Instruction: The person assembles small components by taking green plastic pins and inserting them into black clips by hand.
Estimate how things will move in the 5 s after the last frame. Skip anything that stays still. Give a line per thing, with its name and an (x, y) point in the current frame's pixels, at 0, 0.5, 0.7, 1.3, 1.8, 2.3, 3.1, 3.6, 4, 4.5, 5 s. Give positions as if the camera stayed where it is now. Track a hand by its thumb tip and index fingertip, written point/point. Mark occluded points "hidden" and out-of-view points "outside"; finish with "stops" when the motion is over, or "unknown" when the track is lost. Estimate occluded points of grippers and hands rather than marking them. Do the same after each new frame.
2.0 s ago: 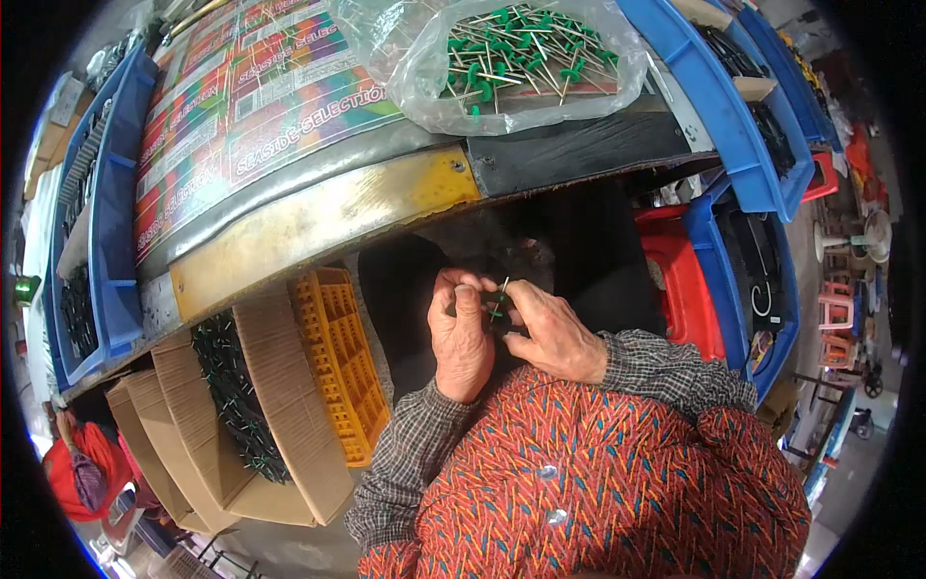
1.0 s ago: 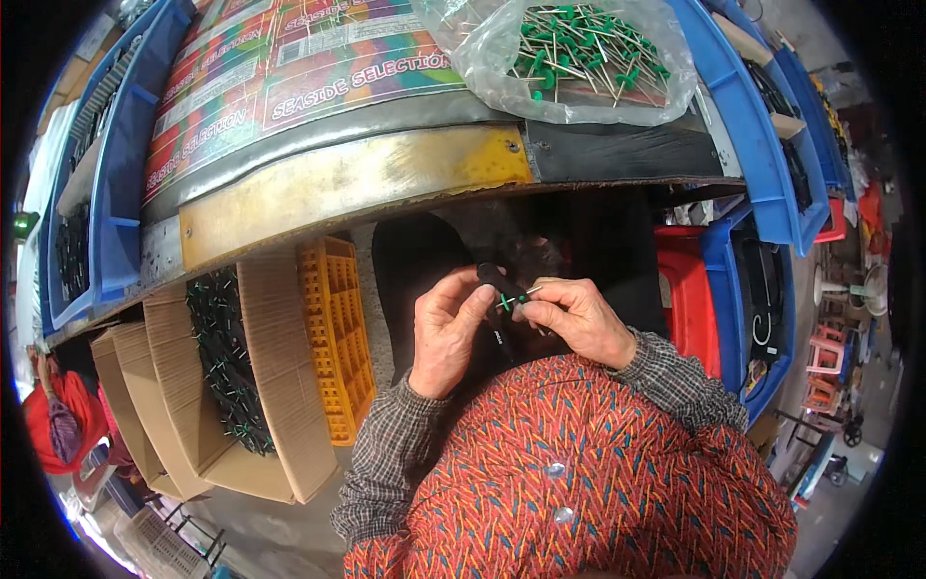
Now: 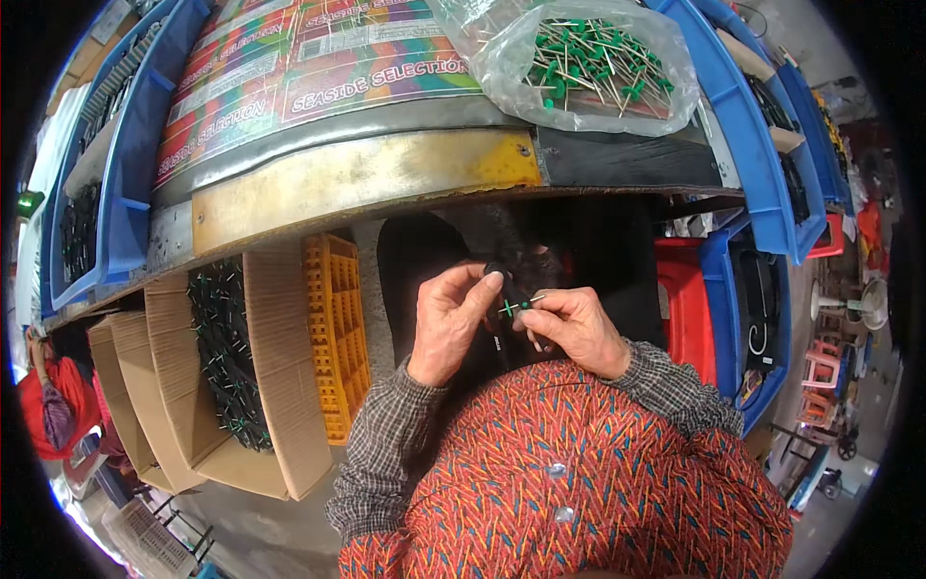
black clip with green pin: (505, 307) (504, 310) (507, 313) (501, 313) (501, 312) (503, 312) (506, 311) (503, 311) (499, 313) (485, 320) (275, 378)
left hand: (496, 278)/(504, 280) (502, 281)/(509, 279) (501, 282)/(510, 280) (498, 283)/(508, 282) (497, 283)/(506, 281) (496, 282)/(509, 279) (496, 281)/(507, 278) (490, 275)/(502, 275) (484, 279)/(496, 278) (467, 285)/(480, 282) (256, 354)/(256, 349)
right hand: (524, 316)/(521, 328) (510, 317)/(518, 315) (510, 318)/(512, 316) (512, 325)/(519, 324) (512, 328)/(517, 321) (509, 317)/(512, 320) (508, 316)/(509, 318) (510, 324)/(503, 316) (507, 334)/(503, 315) (513, 328)/(510, 313) (518, 314)/(511, 310)

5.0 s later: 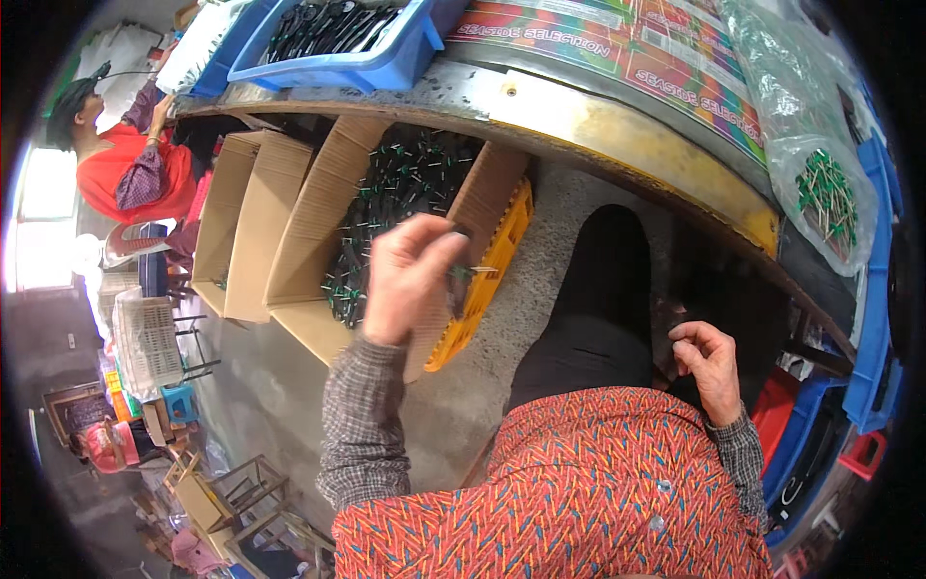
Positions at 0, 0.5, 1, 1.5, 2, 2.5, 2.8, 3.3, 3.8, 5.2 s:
black clip with green pin: (460, 272) (372, 187) hidden hidden hidden hidden hidden hidden hidden hidden
black plastic clip: hidden hidden hidden hidden hidden hidden hidden hidden outside (691, 275)
left hand: (458, 241)/(458, 236) (374, 181)/(372, 181) (407, 150)/(400, 139) (418, 182)/(416, 166) (307, 54)/(304, 40) (356, 40)/(355, 27) (353, 39)/(349, 30) (347, 31)/(335, 26) outside (697, 302)/(700, 290)
right hand: (678, 344)/(672, 338) (673, 344)/(668, 341) (671, 344)/(666, 341) (670, 344)/(666, 339) (663, 341)/(662, 333) (669, 343)/(671, 333) (668, 343)/(672, 332) (799, 292)/(807, 283) (823, 230)/(837, 237) (733, 336)/(743, 313)

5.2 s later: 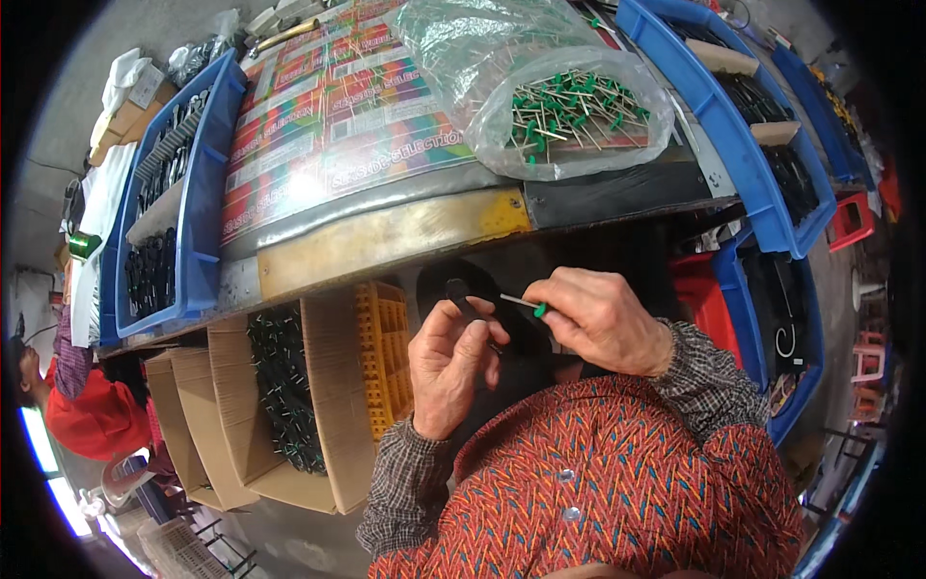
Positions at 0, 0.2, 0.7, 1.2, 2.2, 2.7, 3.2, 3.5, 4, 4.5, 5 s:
black plastic clip: (464, 304) (473, 323) (467, 329) (475, 330) (465, 352) (454, 369) (457, 376) (457, 376) (462, 379) (450, 385) (449, 387)
metal pin with green plastic disc: (538, 308) (528, 336) (522, 328) (526, 328) (523, 352) (513, 367) (502, 377) (501, 375) (502, 374) (495, 384) (487, 386)
left hand: (481, 323)/(486, 307) (492, 330)/(493, 326) (488, 333)/(491, 337) (496, 334)/(497, 336) (480, 360)/(479, 343) (461, 379)/(462, 361) (460, 385)/(464, 370) (463, 385)/(465, 370) (471, 385)/(469, 370) (454, 395)/(456, 377) (453, 396)/(454, 379)
right hand: (550, 316)/(537, 297) (540, 337)/(523, 320) (535, 321)/(547, 319) (540, 328)/(550, 325) (521, 368)/(530, 348) (512, 382)/(520, 362) (502, 393)/(505, 369) (504, 388)/(512, 369) (499, 388)/(506, 371) (497, 397)/(507, 380) (485, 399)/(496, 383)

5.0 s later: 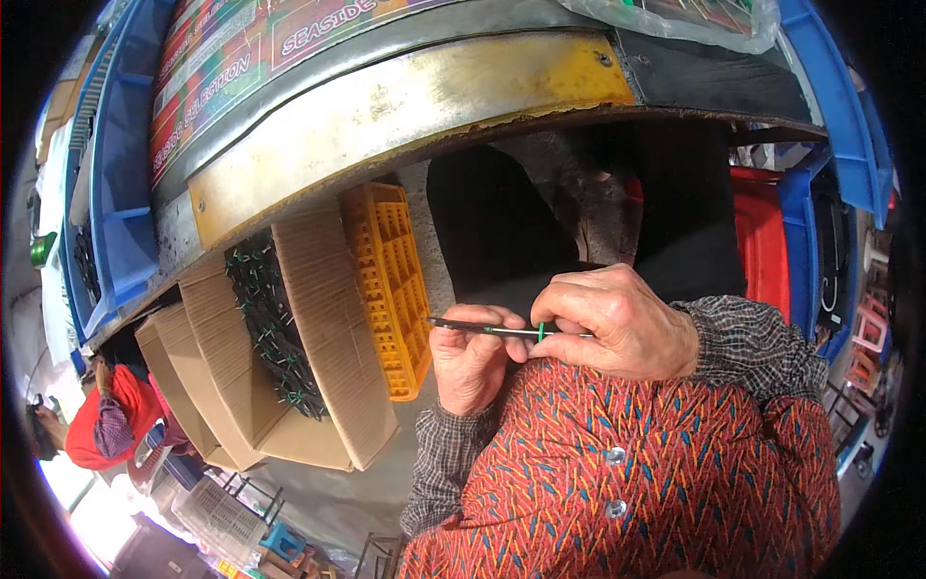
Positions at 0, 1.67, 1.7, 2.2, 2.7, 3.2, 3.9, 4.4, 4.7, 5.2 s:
black plastic clip: (482, 329) (512, 312) (513, 312) (504, 306) (506, 301) (528, 291) (591, 288) (599, 285) stops
metal pin with green plastic disc: (541, 333) (554, 323) (554, 323) (552, 311) (554, 308) (567, 301) (602, 287) (595, 278) stops
left hand: (490, 341)/(488, 317) (524, 331)/(518, 324) (524, 330)/(519, 323) (520, 325)/(519, 318) (521, 317)/(519, 312) (532, 313)/(522, 302) (578, 303)/(564, 293) (581, 299)/(563, 290) (584, 300)/(565, 290) (587, 305)/(568, 293)
right hand: (540, 354)/(553, 328) (562, 318)/(563, 310) (561, 319)/(563, 309) (557, 330)/(566, 306) (562, 319)/(561, 292) (569, 323)/(573, 297) (602, 303)/(597, 274) (604, 285)/(598, 267) (606, 283)/(602, 271) (614, 280)/(605, 272)

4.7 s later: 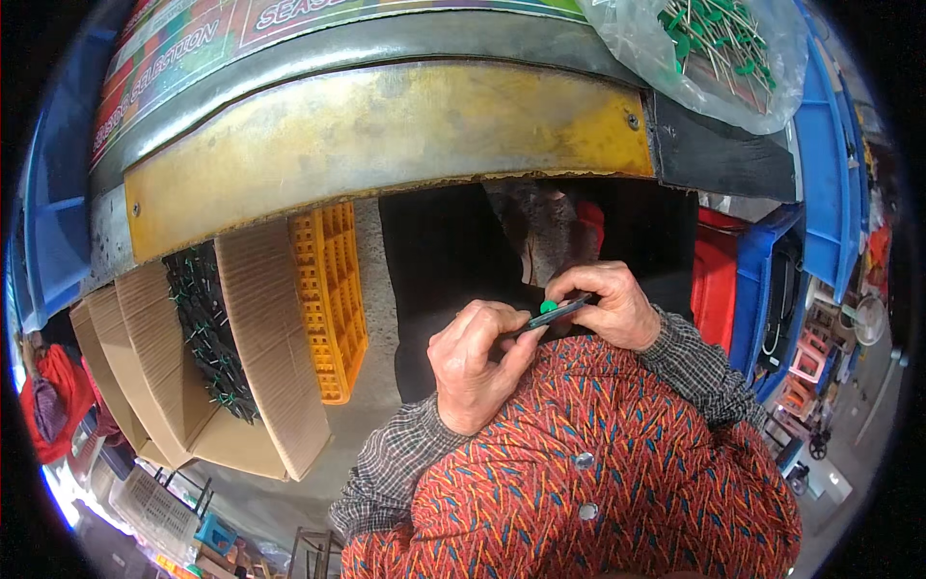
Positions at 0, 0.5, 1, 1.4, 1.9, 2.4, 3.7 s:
metal pin with green plastic disc: (548, 307) (553, 310) (552, 308) (554, 307) (555, 315) (560, 310) (576, 313)
left hand: (535, 331)/(519, 320) (538, 335)/(522, 325) (539, 334)/(520, 325) (538, 336)/(522, 322) (545, 335)/(550, 299) (554, 318)/(557, 301) (574, 321)/(577, 302)
right hand: (557, 313)/(554, 301) (565, 310)/(557, 303) (567, 309)/(557, 301) (566, 308)/(558, 298) (568, 318)/(568, 306) (577, 320)/(576, 306) (828, 201)/(835, 200)

